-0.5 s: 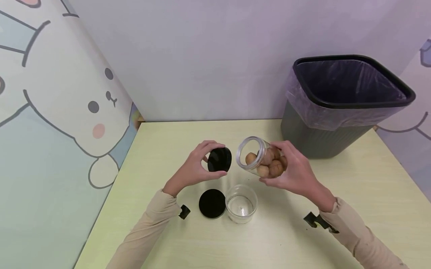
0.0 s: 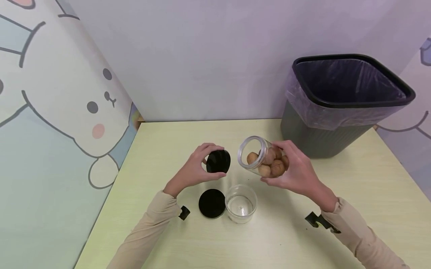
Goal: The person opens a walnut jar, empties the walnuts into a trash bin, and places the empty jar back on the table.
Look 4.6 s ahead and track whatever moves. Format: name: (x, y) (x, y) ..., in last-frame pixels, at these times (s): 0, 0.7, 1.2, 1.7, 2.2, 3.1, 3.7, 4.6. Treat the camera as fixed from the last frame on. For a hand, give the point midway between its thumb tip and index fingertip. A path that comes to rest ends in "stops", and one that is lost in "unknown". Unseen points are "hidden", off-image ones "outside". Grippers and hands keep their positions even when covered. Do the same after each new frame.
clear plastic walnut jar: (264, 158) (268, 157) (271, 156) (275, 156) (281, 155) (297, 154) (312, 148) (340, 138)
black round jar lid: (218, 162) (219, 165) (218, 166) (216, 168) (215, 170) (215, 172) stops
left hand: (225, 163) (225, 166) (224, 168) (222, 169) (221, 172) (220, 174) (220, 168) (235, 143)
right hand: (270, 165) (274, 164) (278, 163) (282, 163) (288, 163) (305, 162) (322, 156) (349, 148)

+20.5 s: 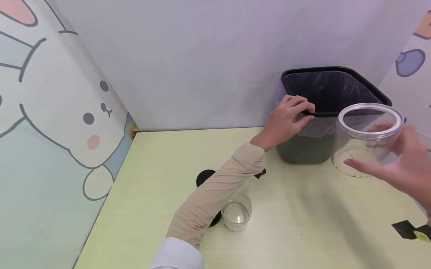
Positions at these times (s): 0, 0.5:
clear plastic walnut jar: (365, 140) (357, 146)
right hand: (367, 147) (360, 154)

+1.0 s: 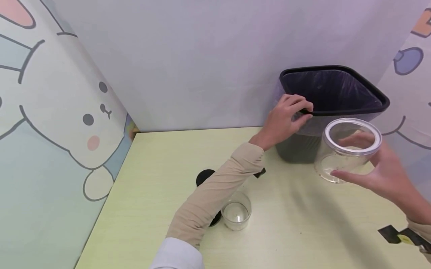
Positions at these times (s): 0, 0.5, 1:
clear plastic walnut jar: hidden (327, 157) (309, 162)

